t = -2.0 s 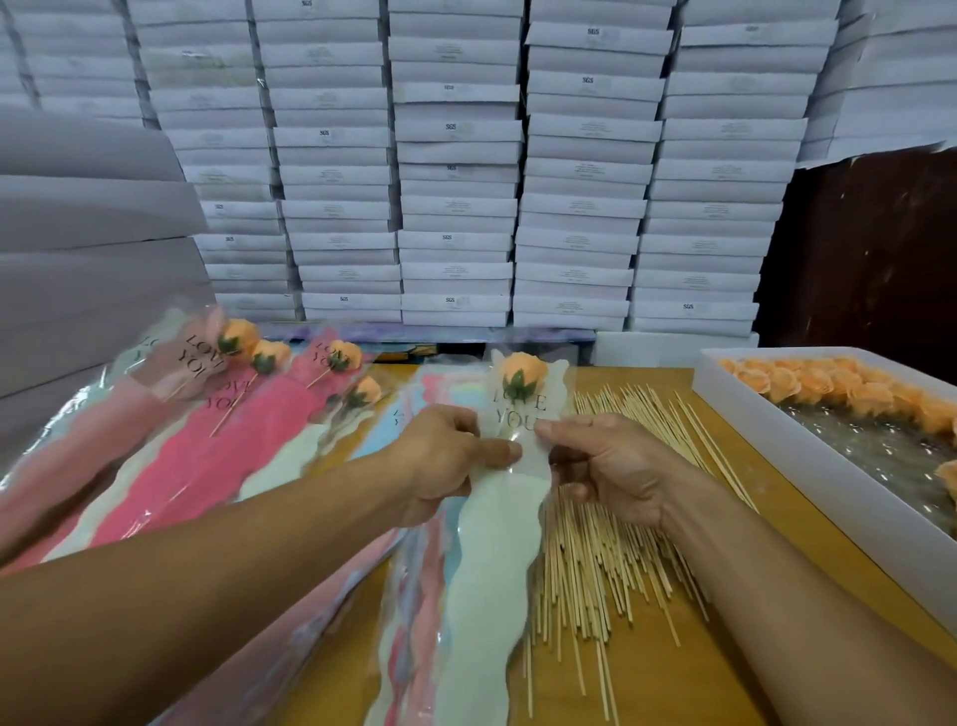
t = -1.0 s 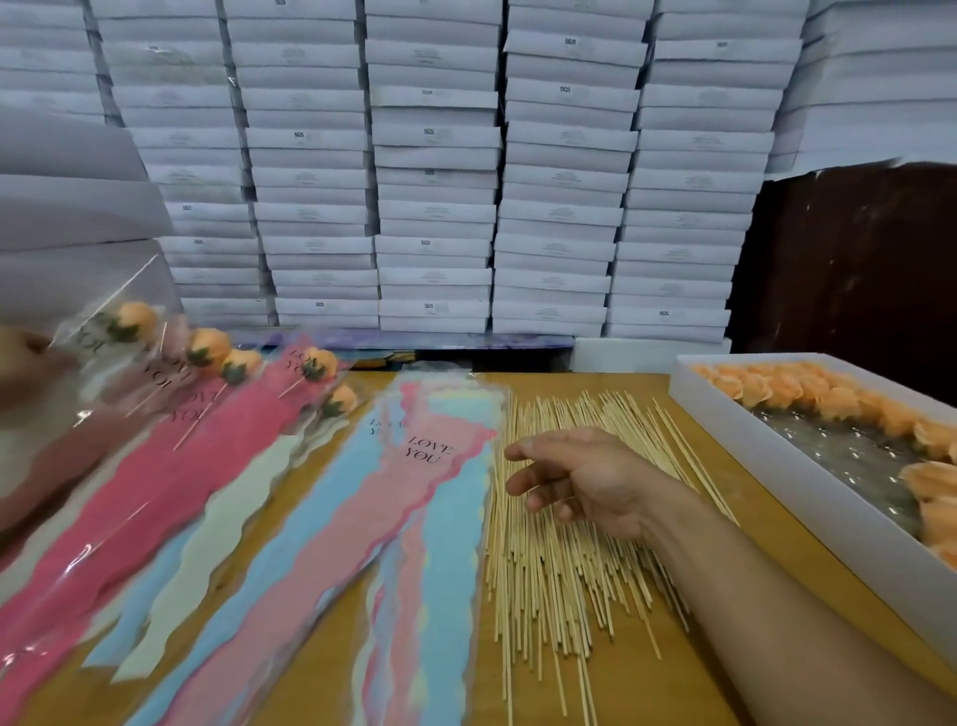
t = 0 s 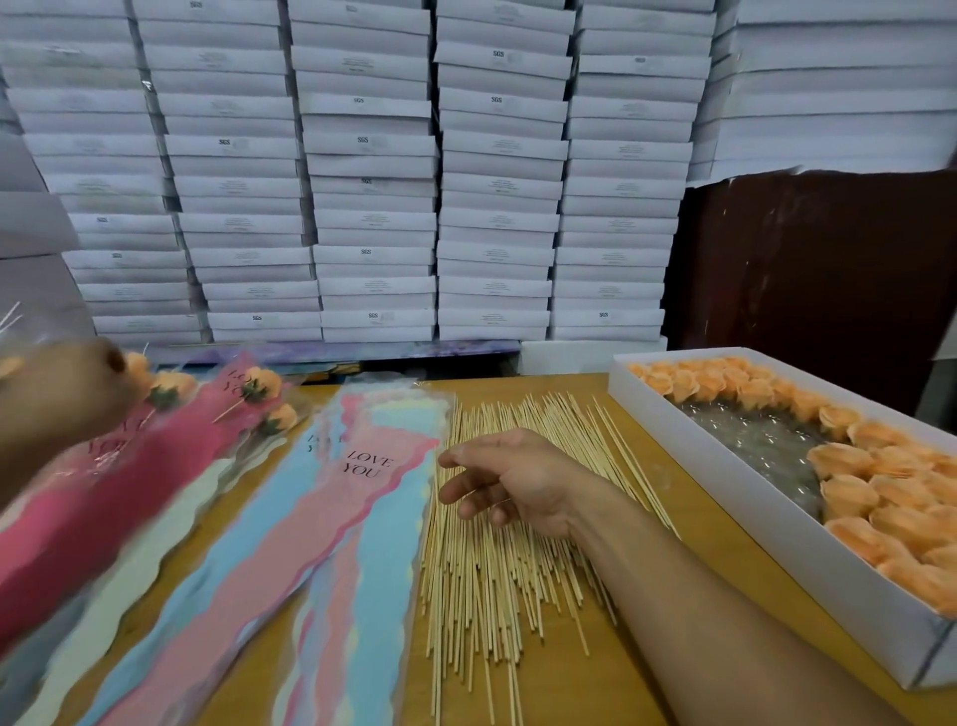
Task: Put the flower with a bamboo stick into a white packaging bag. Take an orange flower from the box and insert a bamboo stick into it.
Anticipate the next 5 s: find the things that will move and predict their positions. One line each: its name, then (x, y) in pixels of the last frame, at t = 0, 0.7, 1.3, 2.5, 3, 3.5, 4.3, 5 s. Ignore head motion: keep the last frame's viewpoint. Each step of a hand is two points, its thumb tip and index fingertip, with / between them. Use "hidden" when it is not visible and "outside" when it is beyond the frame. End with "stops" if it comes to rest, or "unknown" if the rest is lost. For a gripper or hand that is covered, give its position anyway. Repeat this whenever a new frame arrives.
orange flower head: hidden hidden hidden hidden hidden (610, 421) (471, 414) (463, 413)

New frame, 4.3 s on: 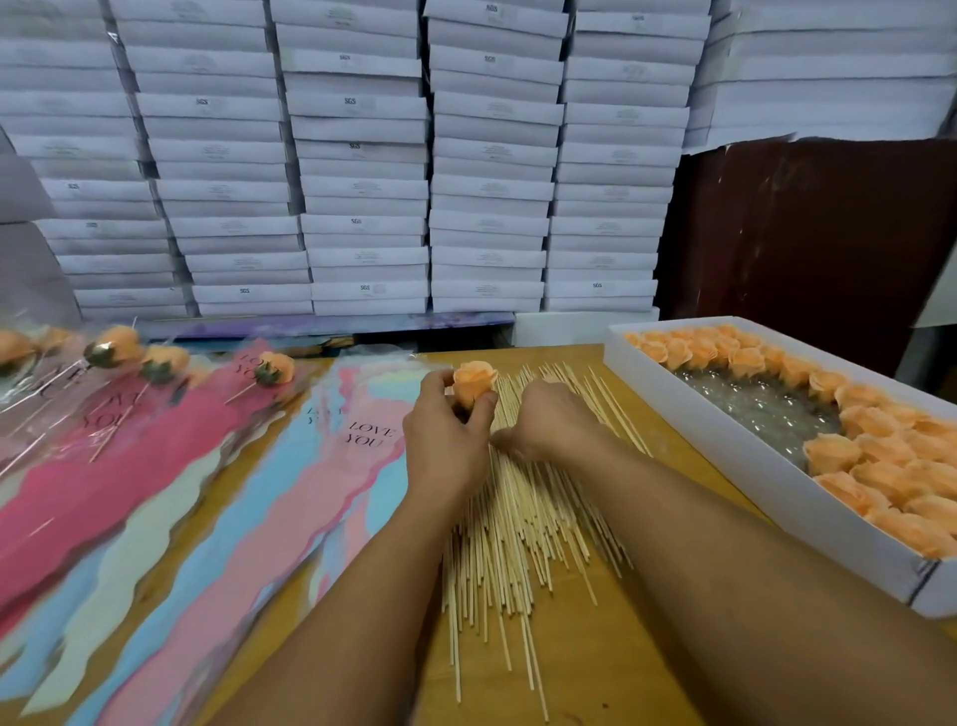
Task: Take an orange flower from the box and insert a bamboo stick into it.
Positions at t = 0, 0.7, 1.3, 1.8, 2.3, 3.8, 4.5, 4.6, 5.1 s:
orange flower head: (474, 383) (466, 382) (433, 361) (414, 344) (417, 341) (422, 350) (417, 291) (413, 292) (411, 296)
bamboo stick: hidden hidden (593, 519) (566, 544) (576, 541) (588, 544) (473, 385) (467, 380) (462, 381)
left hand: (488, 391)/(468, 380) (486, 385)/(471, 396) (430, 352)/(465, 360) (414, 334)/(445, 341) (418, 332)/(447, 339) (421, 338)/(452, 348) (411, 280)/(462, 289) (406, 277)/(463, 290) (405, 281)/(451, 291)
right hand: (494, 432)/(527, 422) (522, 430)/(527, 430) (497, 397)/(512, 426) (474, 418)/(428, 393) (483, 415)/(431, 372) (484, 417)/(433, 392) (486, 394)/(424, 339) (484, 394)/(422, 337) (479, 394)/(415, 340)

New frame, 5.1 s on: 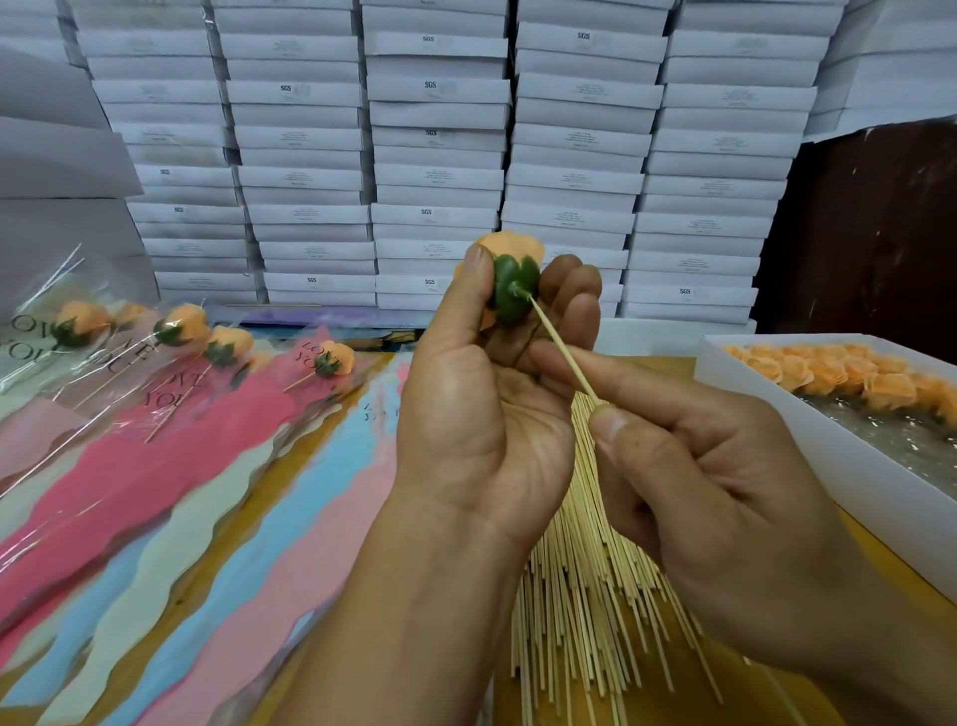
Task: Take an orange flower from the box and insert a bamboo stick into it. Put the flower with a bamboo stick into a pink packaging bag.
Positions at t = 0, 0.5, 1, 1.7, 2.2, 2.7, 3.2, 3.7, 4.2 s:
orange flower head: (507, 272) (501, 277) (514, 287) (602, 342) (580, 362) (573, 362) (591, 331) (591, 358) (585, 350)
bamboo stick: (586, 386) (591, 397) (596, 407) (669, 569) (669, 576) (667, 579) (638, 573) (804, 571) (724, 573)
light pink LOVE YOU packaging bag: (292, 584) (292, 584) (292, 584) (292, 584) (369, 534) (361, 538) (456, 638) (516, 590) (554, 605)
left hand: (500, 253)/(560, 268) (498, 256)/(543, 263) (527, 282)/(537, 285) (515, 463)/(488, 425) (445, 472)/(407, 463) (423, 420)/(410, 424) (547, 435)/(527, 442) (545, 322)/(552, 398) (529, 359)/(523, 431)
right hand: (607, 407)/(523, 324) (606, 404)/(516, 327) (604, 410)/(515, 376) (613, 422)/(591, 429) (600, 438)/(575, 450) (597, 438)/(572, 454) (593, 415)/(569, 427) (621, 404)/(595, 408) (611, 416)/(585, 424)

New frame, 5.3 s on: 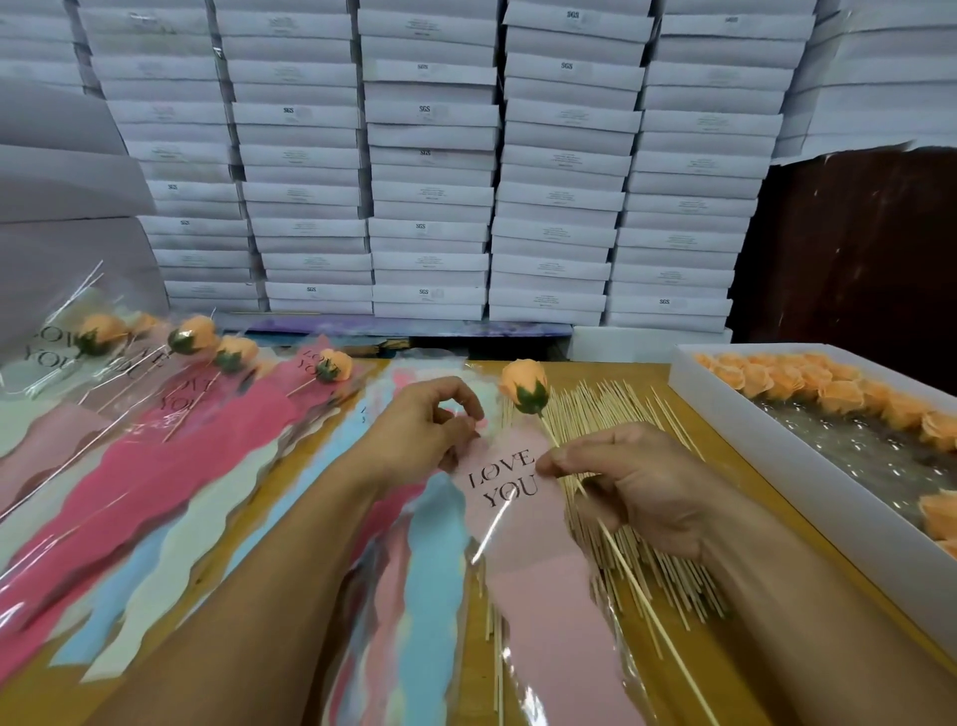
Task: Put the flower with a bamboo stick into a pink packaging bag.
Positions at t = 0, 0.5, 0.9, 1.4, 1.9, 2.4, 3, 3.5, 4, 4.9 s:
orange flower head: (525, 385) (563, 363) (620, 281) (656, 243) (595, 266) (537, 322) (529, 344) (561, 383) (536, 410) (486, 458)
bamboo stick: (621, 557) (669, 542) (624, 443) (570, 371) (568, 400) (522, 501) (511, 507) (537, 545) (543, 558) (494, 538)
light pink LOVE YOU packaging bag: (546, 591) (583, 577) (538, 623) (505, 665) (512, 660) (525, 646) (517, 627) (515, 647) (539, 652) (521, 635)
left hand: (467, 425)/(476, 424) (469, 431)/(469, 432) (494, 455)/(521, 454) (503, 476)/(532, 480) (521, 478)/(543, 486) (524, 431)/(518, 448) (519, 419)/(518, 426) (541, 444)/(534, 453) (544, 428)/(532, 438) (491, 373)/(471, 390)
right hand: (550, 463)/(538, 473) (595, 426)/(579, 448) (611, 335)/(595, 330) (621, 296)/(608, 287) (580, 320)/(567, 320) (520, 382)/(507, 392) (515, 399)/(491, 408) (564, 365)/(542, 376) (542, 384)/(527, 400) (500, 462)/(486, 477)

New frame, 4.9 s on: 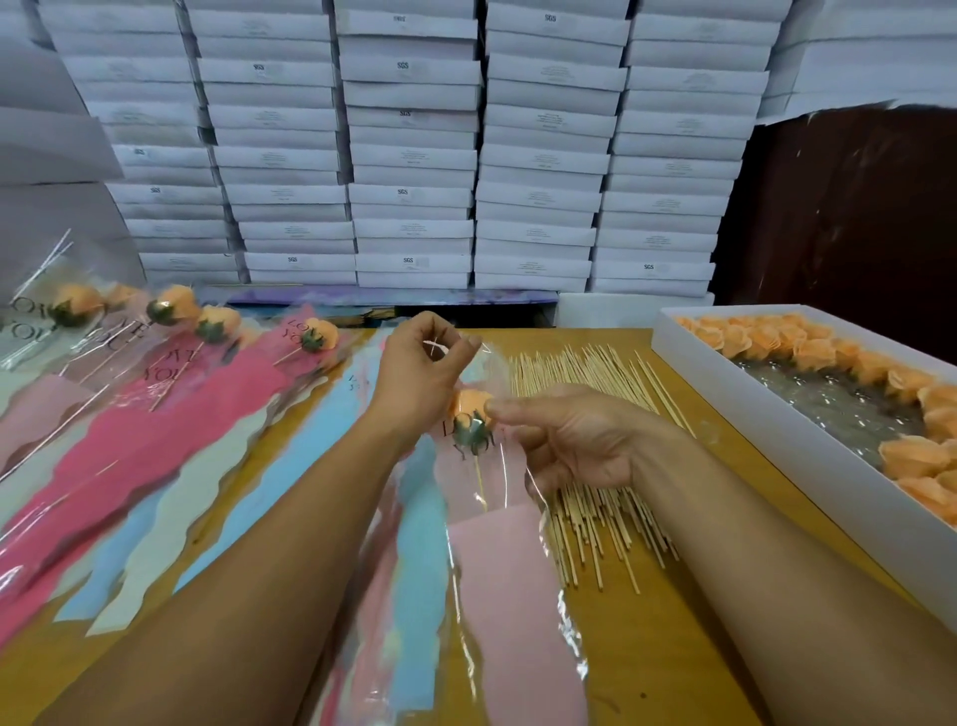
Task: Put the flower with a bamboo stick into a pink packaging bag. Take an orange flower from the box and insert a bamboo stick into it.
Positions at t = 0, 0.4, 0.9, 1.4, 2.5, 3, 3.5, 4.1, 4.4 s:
orange flower head: (473, 416) (493, 382) (535, 353) (537, 350) (96, 248) hidden hidden hidden hidden
bamboo stick: (481, 491) (506, 450) (516, 425) (525, 401) hidden hidden hidden hidden hidden
light pink LOVE YOU packaging bag: (508, 576) (540, 552) (507, 524) (516, 519) outside outside (49, 319) stops
left hand: (476, 336)/(457, 353) (481, 315)/(428, 329) (520, 400)/(493, 424) (529, 431)/(503, 403) (41, 298)/(12, 280) unknown
right hand: (486, 419)/(474, 435) (491, 439)/(492, 437) (511, 398)/(517, 398) (516, 381)/(516, 388) (530, 380)/(525, 386) (566, 357)/(560, 361) (623, 333)/(613, 329) (579, 362)/(602, 331) (700, 338)/(707, 351)

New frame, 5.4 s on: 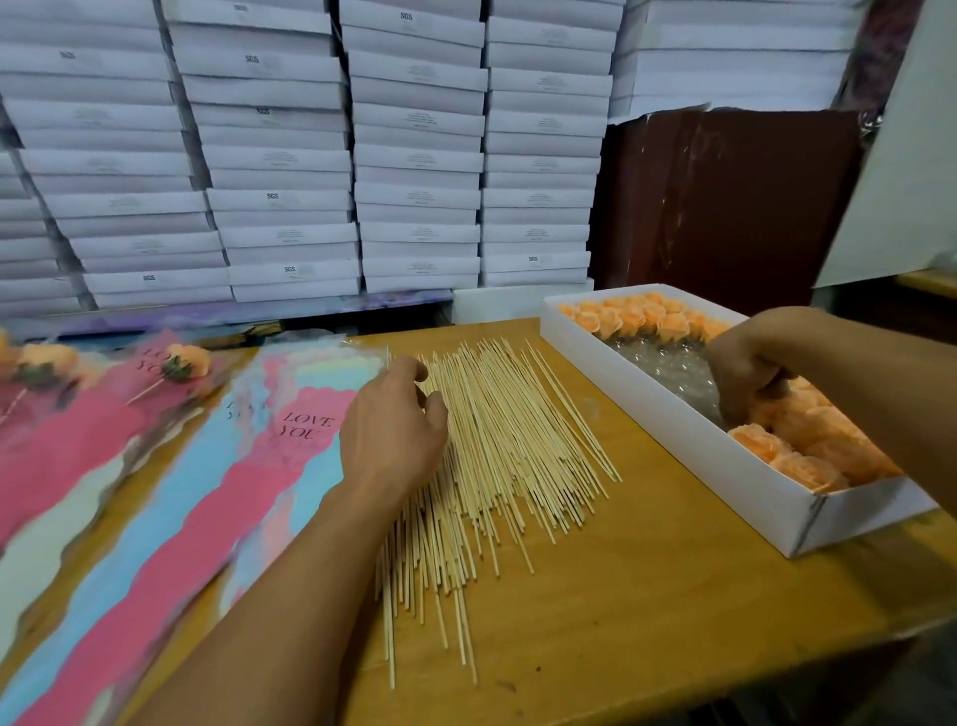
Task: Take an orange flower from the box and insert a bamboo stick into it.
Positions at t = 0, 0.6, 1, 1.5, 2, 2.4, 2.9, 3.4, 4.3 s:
orange flower head: (767, 407) (765, 395) (591, 370) (467, 381) (419, 361) (416, 360) (381, 342) (333, 336) (283, 332)
bamboo stick: hidden hidden hidden hidden hidden hidden (525, 428) (500, 472) (502, 522)
left hand: (433, 385)/(422, 365) (433, 384)/(422, 367) (507, 405)/(488, 346) (477, 397)/(469, 382) (436, 373)/(427, 378) (433, 371)/(423, 376) (401, 356)/(410, 369) (338, 330)/(369, 341) (290, 320)/(323, 334)
right hand: (732, 421)/(745, 404) (735, 404)/(735, 389) (567, 379)/(569, 363) (456, 347)/(466, 369) (463, 413)/(479, 402) (487, 398)/(486, 410) (479, 373)/(461, 363) (433, 377)/(416, 387) (393, 415)/(342, 377)

